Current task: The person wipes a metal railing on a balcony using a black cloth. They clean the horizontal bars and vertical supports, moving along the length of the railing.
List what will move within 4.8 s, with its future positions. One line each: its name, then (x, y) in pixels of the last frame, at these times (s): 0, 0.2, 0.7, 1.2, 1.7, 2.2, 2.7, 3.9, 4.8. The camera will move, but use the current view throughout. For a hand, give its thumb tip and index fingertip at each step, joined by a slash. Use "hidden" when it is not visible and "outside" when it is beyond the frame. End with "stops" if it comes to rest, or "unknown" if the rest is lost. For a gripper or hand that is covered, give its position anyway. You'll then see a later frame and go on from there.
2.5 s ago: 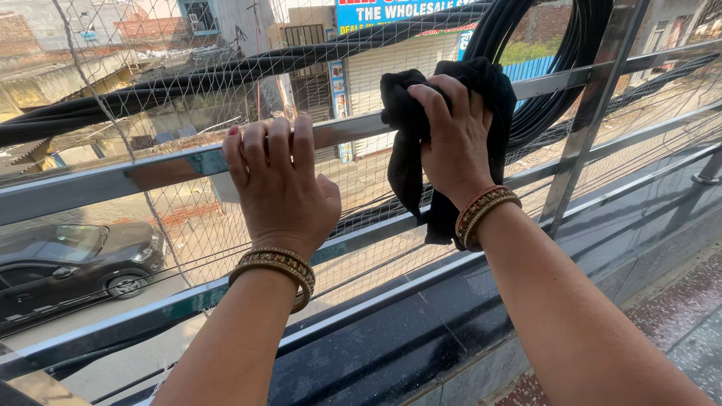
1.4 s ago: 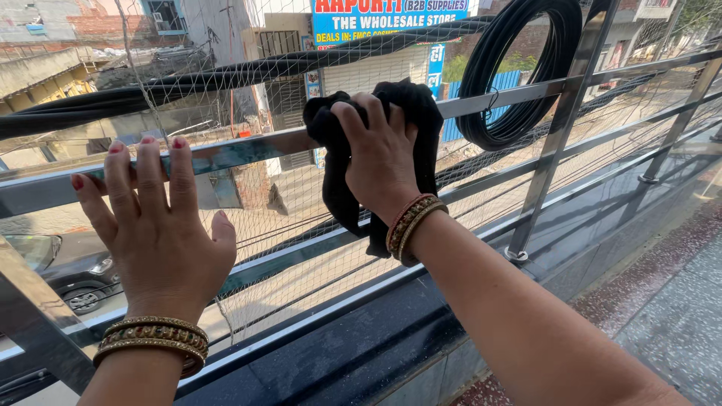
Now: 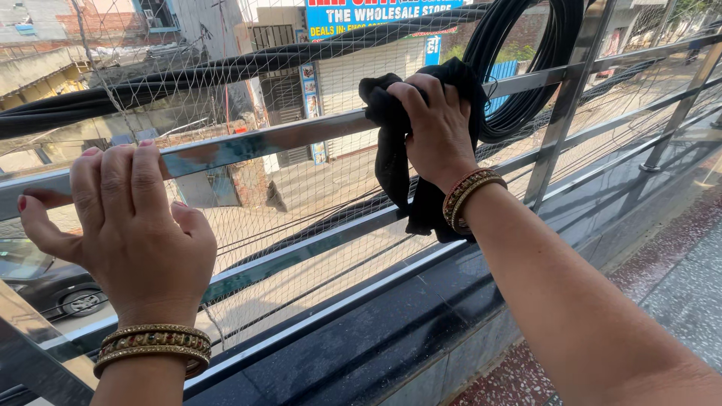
black cloth: (423, 135) (440, 128) (431, 139) (320, 159) (273, 156) (378, 140) (450, 130) (234, 182) outside
left hand: (169, 201)/(152, 149) (168, 203)/(145, 149) (177, 199)/(142, 153) (167, 207)/(130, 157) (147, 221)/(124, 171) (146, 226)/(125, 176) (149, 223)/(127, 173) (3, 150)/outside outside
right hand: (398, 130)/(390, 92) (424, 124)/(408, 88) (413, 131)/(396, 98) (295, 164)/(274, 123) (250, 162)/(218, 126) (355, 136)/(344, 98) (437, 121)/(421, 87) (199, 187)/(164, 128) outside

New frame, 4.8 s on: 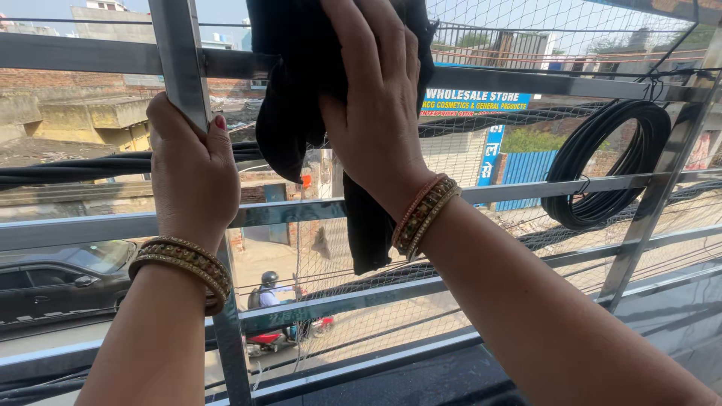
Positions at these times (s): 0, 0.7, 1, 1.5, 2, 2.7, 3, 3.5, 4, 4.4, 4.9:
black cloth: (333, 90) (299, 100) (363, 113) (496, 125) (574, 135) (445, 134) (343, 117) (322, 107) (472, 124) (545, 130) (540, 139)
left hand: (217, 119)/(181, 103) (206, 123)/(167, 100) (176, 130)/(130, 115) (139, 142)/(54, 104) (294, 194)/(275, 219) (336, 200)/(316, 222) (351, 213)/(336, 221) (353, 215)/(341, 220) (327, 211)/(307, 214) (314, 210)/(293, 220) (316, 207)/(297, 217)
right hand: (333, 82)/(334, 18) (291, 74)/(252, 17) (348, 92)/(328, 37) (478, 109)/(479, 55) (549, 114)/(559, 62) (423, 110)/(421, 55) (300, 110)/(288, 35) (308, 95)/(258, 27) (444, 108)/(439, 50) (527, 111)/(525, 57) (528, 116)/(520, 64)

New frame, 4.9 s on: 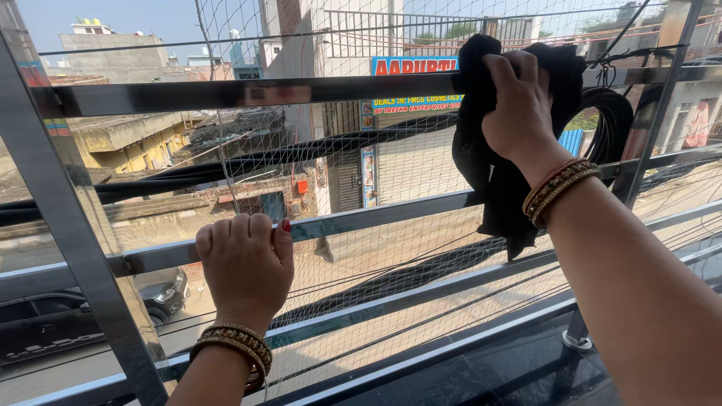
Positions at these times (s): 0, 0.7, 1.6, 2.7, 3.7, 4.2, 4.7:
black cloth: (513, 135) (310, 132) (192, 292) outside outside outside outside
left hand: (284, 223)/(266, 235) (301, 241)/(274, 205) (41, 348)/(66, 334) (180, 339)/(110, 317) (210, 355)/(152, 324) (204, 358)/(151, 324) (198, 357)/(170, 353)
right hand: (499, 113)/(486, 60) (285, 114)/(239, 53) (158, 354)/(142, 305) outside outside outside outside

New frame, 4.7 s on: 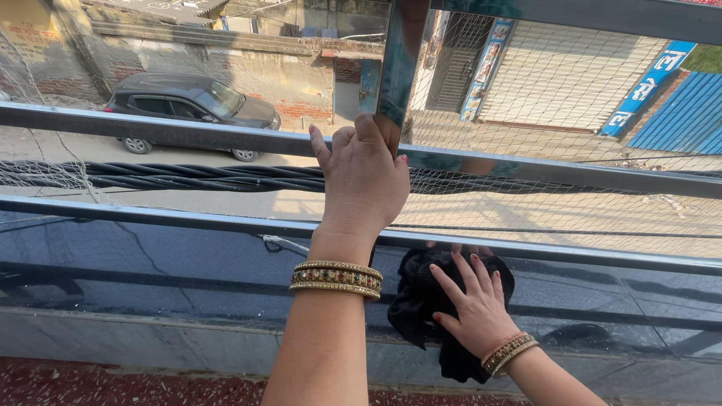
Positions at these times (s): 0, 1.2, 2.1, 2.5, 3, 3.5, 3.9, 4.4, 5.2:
black cloth: (449, 302) (401, 288) (331, 321) (291, 323) (439, 326) (607, 333) (474, 297) (479, 293) (673, 320)
left hand: (404, 156)/(385, 141) (393, 156)/(371, 116) (395, 157)/(362, 118) (393, 160)/(364, 118) (399, 136)/(349, 97) (499, 188)/(488, 141) (511, 193)/(499, 143) (518, 202)/(515, 145) (524, 212)/(510, 144)
right hand: (438, 318)/(433, 267) (391, 281)/(383, 260) (320, 372)/(303, 338) (291, 355)/(276, 320) (450, 348)/(444, 318) (598, 330)/(609, 311) (419, 324)/(434, 284) (433, 278)/(438, 252) (641, 300)/(667, 290)

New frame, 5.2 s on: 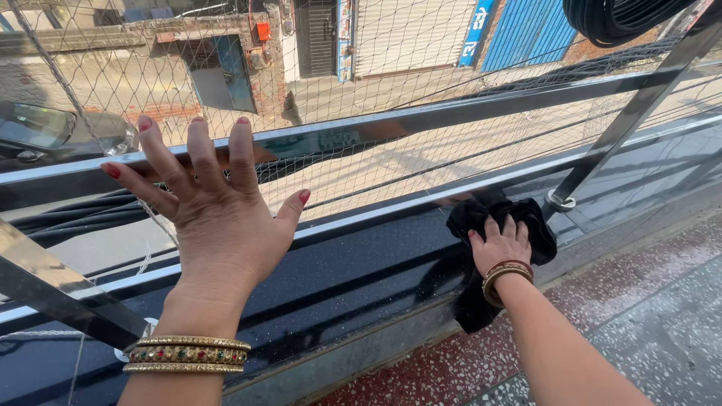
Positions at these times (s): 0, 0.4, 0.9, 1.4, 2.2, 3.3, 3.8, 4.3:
black cloth: (496, 242) (390, 276) (312, 308) (460, 266) (401, 310) (373, 299) (302, 254) (485, 232)
left hand: (304, 202)/(243, 129) (304, 208)/(229, 119) (288, 203)/(242, 129) (311, 268)/(287, 213) (333, 283)/(319, 219) (341, 273)/(324, 230) (321, 237)/(320, 247) (318, 243)/(310, 245)
right hand: (470, 233)/(488, 216) (363, 297)/(378, 267) (300, 361)/(300, 323) (443, 280)/(453, 254) (370, 308)/(413, 297) (308, 337)/(309, 299) (269, 292)/(267, 265) (455, 219)/(464, 200)

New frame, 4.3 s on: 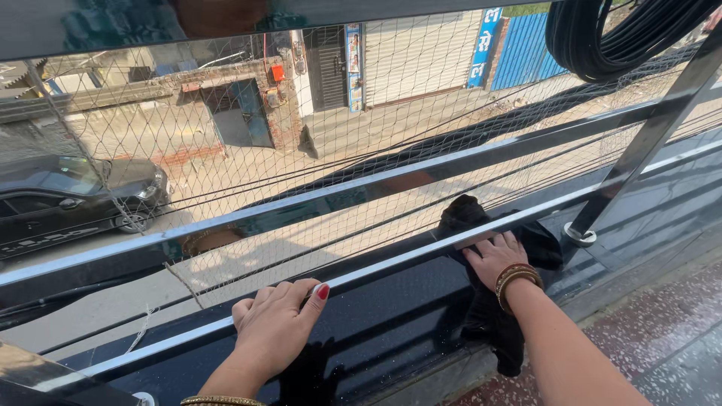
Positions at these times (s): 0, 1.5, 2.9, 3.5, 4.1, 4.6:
black cloth: (499, 265) (328, 377) (412, 273) (511, 242) (505, 225) (434, 245)
left hand: (322, 291)/(316, 291) (340, 307)/(308, 269) (293, 320)/(290, 298) (269, 329)/(256, 302) (289, 332)/(261, 293) (320, 320)/(281, 266)
right hand: (465, 253)/(474, 232) outside (409, 278)/(407, 260) (512, 237)/(510, 205) (512, 221)/(499, 200) (439, 248)/(429, 223)

